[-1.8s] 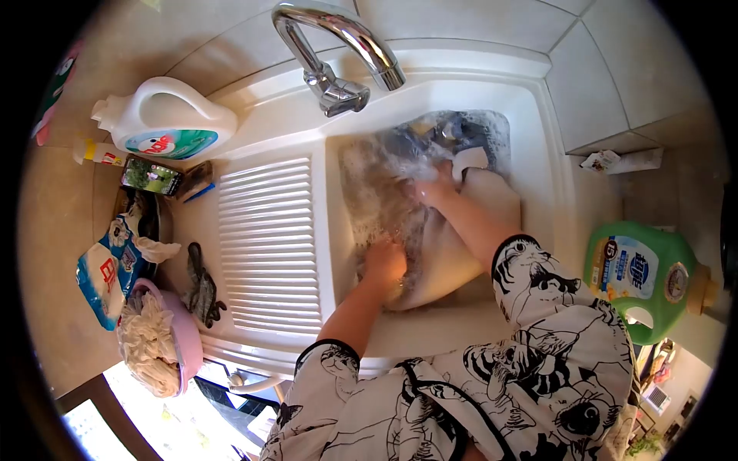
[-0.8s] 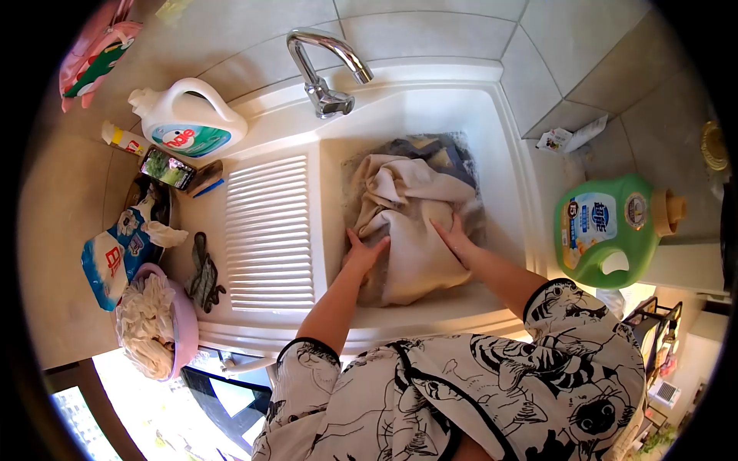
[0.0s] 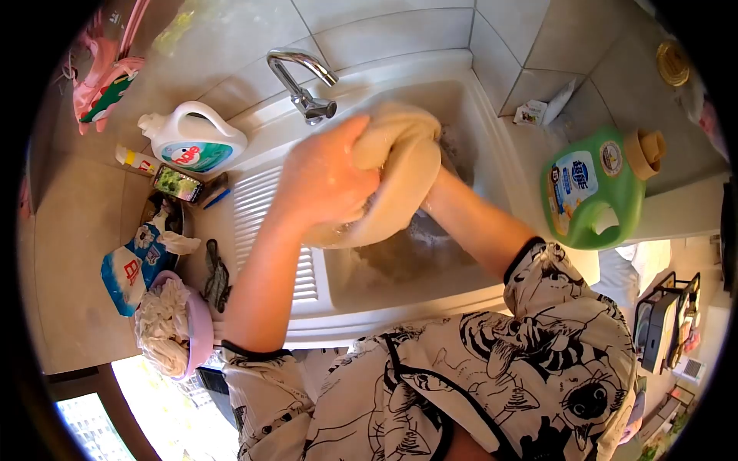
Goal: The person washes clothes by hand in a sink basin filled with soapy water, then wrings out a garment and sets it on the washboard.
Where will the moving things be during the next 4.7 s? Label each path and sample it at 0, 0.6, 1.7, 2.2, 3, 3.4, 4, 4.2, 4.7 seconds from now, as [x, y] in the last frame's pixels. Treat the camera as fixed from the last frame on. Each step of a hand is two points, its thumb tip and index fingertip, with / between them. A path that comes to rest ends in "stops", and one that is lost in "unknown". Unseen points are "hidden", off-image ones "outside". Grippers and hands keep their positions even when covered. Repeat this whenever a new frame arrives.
beige garment with dark gray trim: [390, 173] [383, 170] [406, 217] [411, 216] stops
left hand: [370, 169]/[361, 118] [345, 169]/[353, 135] [401, 263]/[408, 257] [399, 260]/[404, 252] [399, 258]/[402, 250] [401, 255]/[399, 246] [400, 258]/[401, 247] [401, 258]/[400, 246] [402, 248]/[397, 235]
right hand: [381, 125]/[363, 120] [368, 135]/[354, 133] [376, 188]/[378, 155] [392, 168]/[389, 155] [424, 181]/[428, 164] [408, 151]/[420, 133] [426, 224]/[426, 210] [422, 227]/[415, 204] [410, 156]/[414, 155]

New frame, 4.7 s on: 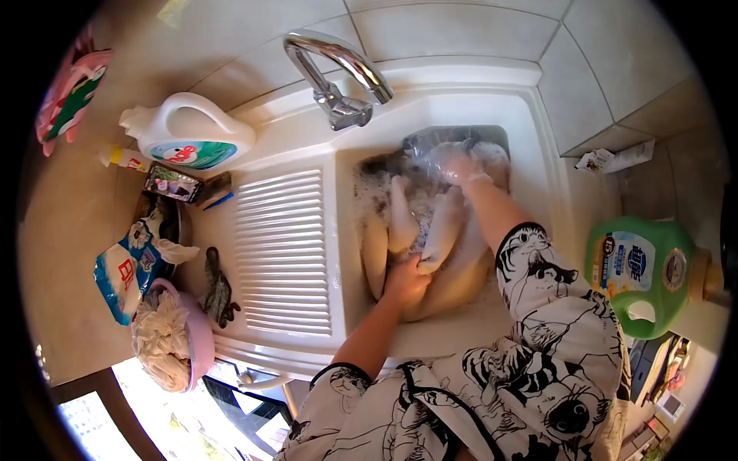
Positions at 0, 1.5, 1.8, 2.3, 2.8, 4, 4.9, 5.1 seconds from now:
beige garment with dark gray trim: [436, 233] [432, 229] [439, 236] [430, 249] [429, 232] [427, 239] [434, 256] [430, 236]
left hand: [425, 274]/[420, 257] [422, 280]/[417, 267] [426, 284]/[420, 269] [424, 291]/[422, 274] [421, 282]/[417, 268] [420, 282]/[415, 269] [412, 223]/[397, 187] [415, 224]/[402, 192]
right hand: [441, 167]/[443, 164] [439, 155]/[451, 127] [454, 183]/[463, 169] [434, 266]/[435, 236] [440, 177]/[446, 169] [432, 182]/[433, 173] [434, 261]/[434, 223] [429, 248]/[427, 210]

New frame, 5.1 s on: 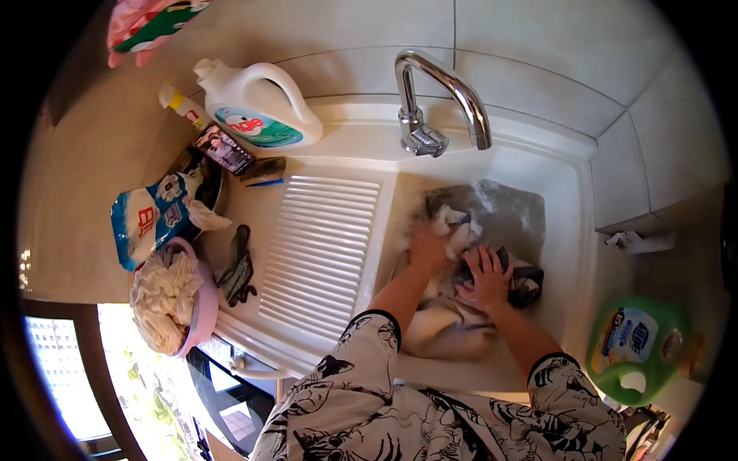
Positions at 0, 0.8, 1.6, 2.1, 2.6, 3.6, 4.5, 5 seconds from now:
beige garment with dark gray trim: [464, 277] [460, 298] [460, 280] stops
left hand: [453, 261]/[449, 229] [460, 287]/[457, 256] [473, 216]/[454, 195] [460, 262]/[454, 257] [432, 276]/[431, 270] [446, 286]/[443, 272] [449, 308]/[448, 290] [446, 263]/[444, 259]
right hand: [459, 287]/[467, 252] [469, 267]/[472, 242] [466, 260]/[474, 236] [467, 267]/[475, 244] [464, 261]/[466, 240] [464, 262]/[467, 237] [473, 253]/[470, 238] [475, 238]/[474, 230]

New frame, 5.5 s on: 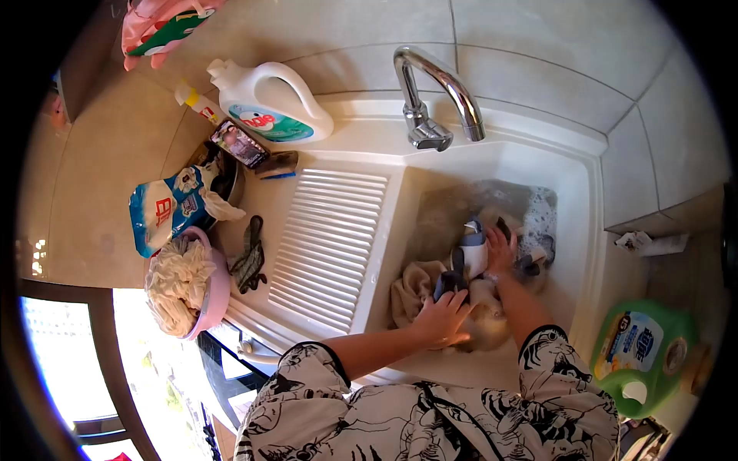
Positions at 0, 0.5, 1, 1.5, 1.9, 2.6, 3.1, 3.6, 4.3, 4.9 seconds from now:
beige garment with dark gray trim: [467, 286] [475, 275] [477, 284] [467, 281] [465, 277] [465, 277] [468, 274] [473, 287] [467, 272] [475, 273]
left hand: [459, 322]/[461, 302] [463, 298]/[461, 274] [467, 321]/[484, 297] [459, 321]/[471, 303] [469, 330]/[482, 298] [464, 331]/[473, 304] [468, 330]/[475, 303] [465, 323]/[471, 302] [461, 334]/[478, 300] [457, 311]/[465, 302]
right hand: [479, 246]/[483, 229] [489, 230]/[497, 201] [506, 250]/[521, 239] [477, 280]/[497, 255] [507, 220]/[513, 224] [472, 279]/[473, 262] [507, 225]/[511, 217] [473, 316]/[474, 300] [510, 208]/[521, 203] [504, 274]/[496, 249]

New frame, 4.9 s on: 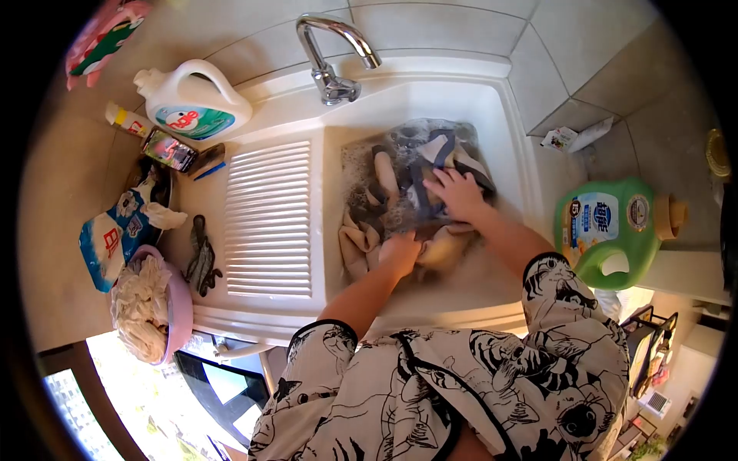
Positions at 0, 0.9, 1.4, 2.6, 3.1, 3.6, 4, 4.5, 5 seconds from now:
beige garment with dark gray trim: [415, 210] [423, 207] [438, 212] [417, 193] [417, 181] [423, 180] [422, 179] [418, 173] [418, 185]
left hand: [410, 252]/[415, 241] [393, 231]/[398, 215] [445, 153]/[489, 129] [386, 219]/[394, 178] [392, 202]/[386, 171] [399, 187]/[388, 174] [381, 185]/[382, 167] [379, 185]/[382, 167] [386, 183]/[386, 166]
right hand: [443, 204]/[429, 182] [424, 260]/[418, 212] [454, 121]/[459, 103] [422, 205]/[427, 163] [414, 190]/[423, 162] [424, 186]/[429, 172] [419, 188]/[425, 178] [421, 137]/[427, 116] [415, 127]/[410, 111]

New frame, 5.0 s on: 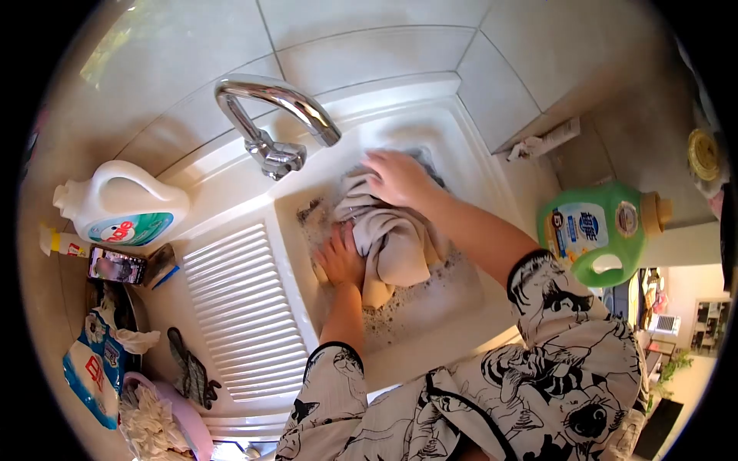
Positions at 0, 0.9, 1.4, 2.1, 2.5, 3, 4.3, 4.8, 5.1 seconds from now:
right hand: [373, 177]/[363, 160] [436, 134]/[434, 99] [435, 137]/[451, 112] [323, 162]/[303, 143] [404, 126]/[393, 106] [382, 144]/[379, 105] [370, 253]/[378, 235] [353, 218]/[354, 179] [359, 222]/[368, 203]

